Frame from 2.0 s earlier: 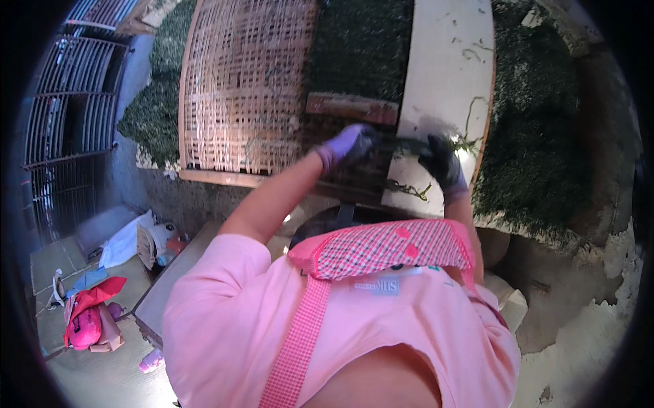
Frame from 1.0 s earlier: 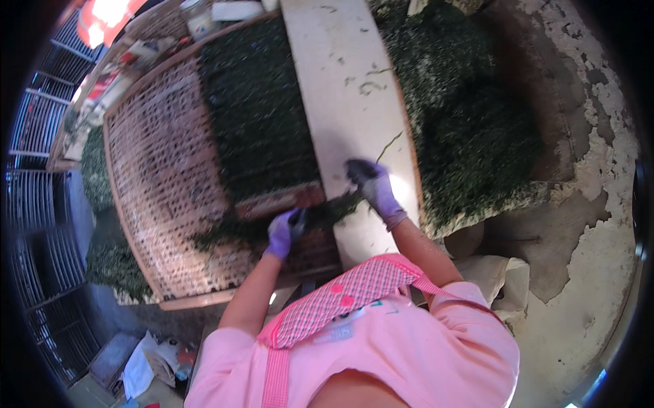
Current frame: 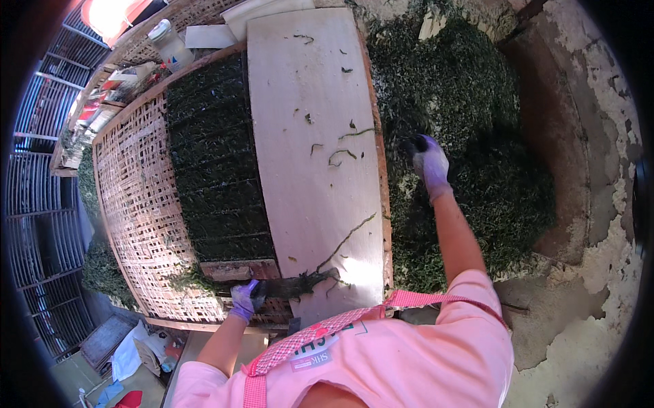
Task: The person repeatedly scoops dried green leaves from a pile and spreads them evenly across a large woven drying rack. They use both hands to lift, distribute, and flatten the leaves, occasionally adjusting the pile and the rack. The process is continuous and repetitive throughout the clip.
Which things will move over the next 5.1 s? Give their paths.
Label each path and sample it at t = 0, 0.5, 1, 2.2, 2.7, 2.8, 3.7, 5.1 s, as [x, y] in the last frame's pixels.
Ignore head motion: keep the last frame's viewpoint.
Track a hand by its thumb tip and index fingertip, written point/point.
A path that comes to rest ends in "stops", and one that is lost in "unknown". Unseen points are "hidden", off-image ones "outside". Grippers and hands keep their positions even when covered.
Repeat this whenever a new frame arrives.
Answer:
reddish wooden block with handle: [239, 270] [239, 270] [239, 270] [239, 270] [239, 270] [239, 270] [239, 270] [244, 285]
bundle of green leafy strands: [255, 288] [251, 285] [253, 278] [238, 278] [242, 276] [230, 279] [246, 277] [241, 265]
left hand: [264, 288]/[259, 287] [260, 288]/[255, 279] [269, 275]/[266, 269] [241, 291]/[241, 277] [308, 292]/[314, 281] [256, 280]/[254, 271] [257, 281]/[249, 264] [213, 271]/[197, 262]
right hand: [405, 143]/[417, 133] [404, 202]/[419, 186] [435, 160]/[427, 151] [279, 299]/[271, 280] [271, 293]/[278, 273] [274, 293]/[276, 273] [227, 278]/[220, 263] [260, 284]/[248, 274]

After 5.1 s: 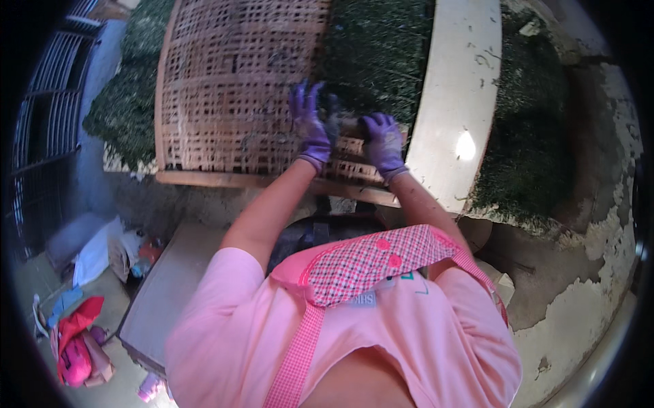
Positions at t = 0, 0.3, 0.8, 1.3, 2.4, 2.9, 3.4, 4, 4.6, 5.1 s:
bundle of green leafy strands: hidden hidden [514, 122] [613, 165] [628, 155] [561, 164] [325, 136] [371, 155] [355, 158] [354, 158]
left hand: [332, 100]/[321, 83] [364, 90]/[351, 72] [337, 96]/[330, 80] [486, 96]/[484, 75] unknown
right hand: [370, 135]/[363, 119] [428, 125]/[432, 109] [502, 130]/[506, 120] unknown

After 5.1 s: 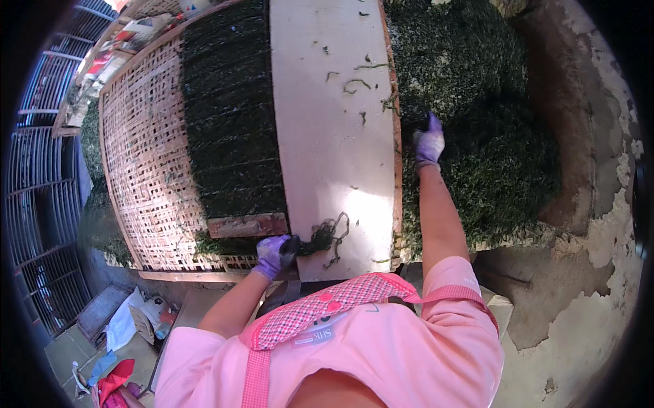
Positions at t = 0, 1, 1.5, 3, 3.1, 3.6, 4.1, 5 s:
reddish wooden block with handle: [247, 225] [247, 225] [247, 225] [247, 225] [247, 225] [255, 218] [268, 237] [247, 231]
bundle of green leafy strands: [264, 246] [264, 232] [267, 232] [267, 230] [268, 229] [270, 230] [244, 224] [244, 224]
left hand: [296, 241]/[290, 247] [244, 242]/[244, 229] [246, 255]/[245, 239] [254, 253]/[250, 237] [256, 249]/[253, 233] [256, 255]/[254, 237] [226, 240]/[213, 228] [244, 217]/[235, 206]
right hand: [416, 134]/[426, 113] [275, 249]/[268, 231] [281, 264]/[271, 240] [225, 243]/[212, 226] [224, 243]/[215, 230] [249, 235]/[248, 227] [271, 251]/[260, 239] [475, 168]/[482, 150]

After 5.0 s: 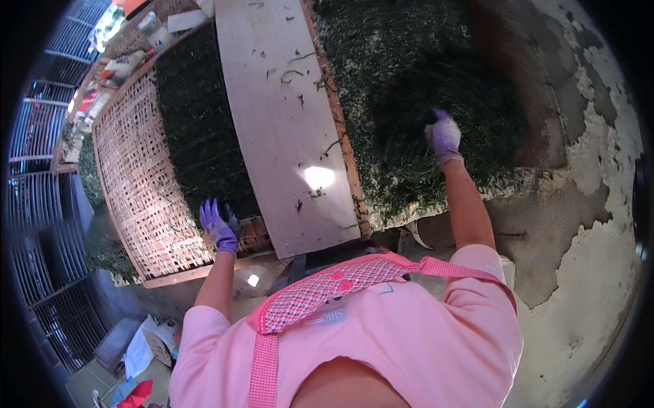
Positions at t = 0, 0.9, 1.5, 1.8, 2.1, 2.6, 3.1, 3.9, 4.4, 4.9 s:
bundle of green leafy strands: [434, 110] [420, 153] [500, 64] [431, 5] [414, 39] [392, 107] [416, 78] [423, 16] [387, 158] [269, 235]
left hand: [224, 208]/[215, 198] [431, 118]/[442, 124] outside outside [434, 12]/[432, 13] [391, 101]/[392, 95] [396, 37]/[396, 25] [380, 47]/[382, 35] [360, 161]/[368, 147] [239, 256]/[247, 246]
right hand: [429, 126]/[433, 108] [424, 186]/[424, 165] [399, 166]/[399, 156] [413, 145]/[411, 137] [413, 37]/[421, 17] [412, 89]/[400, 80] [406, 121]/[397, 112] [390, 136]/[391, 121] [344, 178]/[339, 157] [300, 226]/[294, 211]

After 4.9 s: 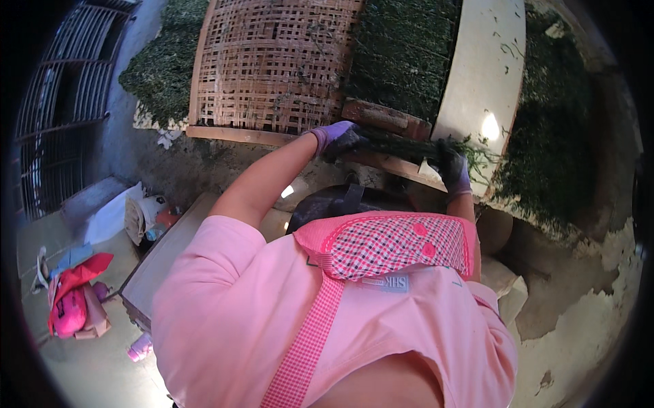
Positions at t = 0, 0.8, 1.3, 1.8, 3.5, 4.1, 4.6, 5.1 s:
bundle of green leafy strands: [401, 148] [368, 138] [381, 146] [384, 156] [367, 138] [373, 139] [372, 140] [366, 136]
left hand: [354, 151]/[368, 146] [310, 105]/[289, 85] [414, 167]/[415, 160] [404, 169]/[392, 171] [356, 137]/[358, 123] [352, 160]/[364, 143] [425, 158]/[438, 148] [355, 134]/[359, 116]
right hand: [432, 158]/[436, 142] [407, 145]/[405, 140] [455, 176]/[454, 163] [527, 86]/[532, 86] [377, 153]/[376, 131] [383, 163]/[378, 143] [375, 166]/[392, 149] [379, 166]/[393, 150]

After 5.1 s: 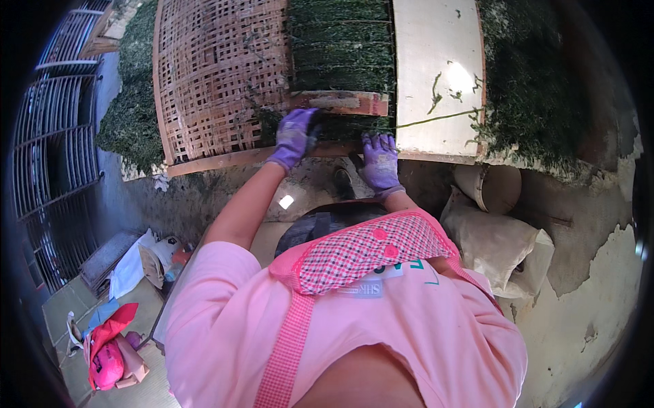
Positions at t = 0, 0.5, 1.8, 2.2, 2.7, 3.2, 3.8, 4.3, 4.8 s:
reddish wooden block with handle: [339, 103] [339, 103] [332, 105] [343, 129] [350, 129] stops
bundle of green leafy strands: [332, 129] [310, 128] [338, 125] [348, 106] stops
single long green stem: [437, 118] [437, 118] [437, 118] [437, 118] [437, 118] [437, 118] [445, 107] hidden hidden
left hand: [321, 129]/[319, 110] [335, 157]/[330, 138] [347, 151]/[354, 134] [338, 135]/[332, 119] [346, 139]/[346, 122] [336, 145]/[339, 128] [340, 145]/[339, 129] stops
right hand: [355, 155]/[365, 134] [332, 116]/[330, 107] [366, 104]/[366, 87] [363, 135]/[355, 120] [478, 110]/[478, 104] [480, 127]/[476, 121] [482, 118]/[481, 102] [466, 85]/[456, 80] [544, 62]/[539, 51]

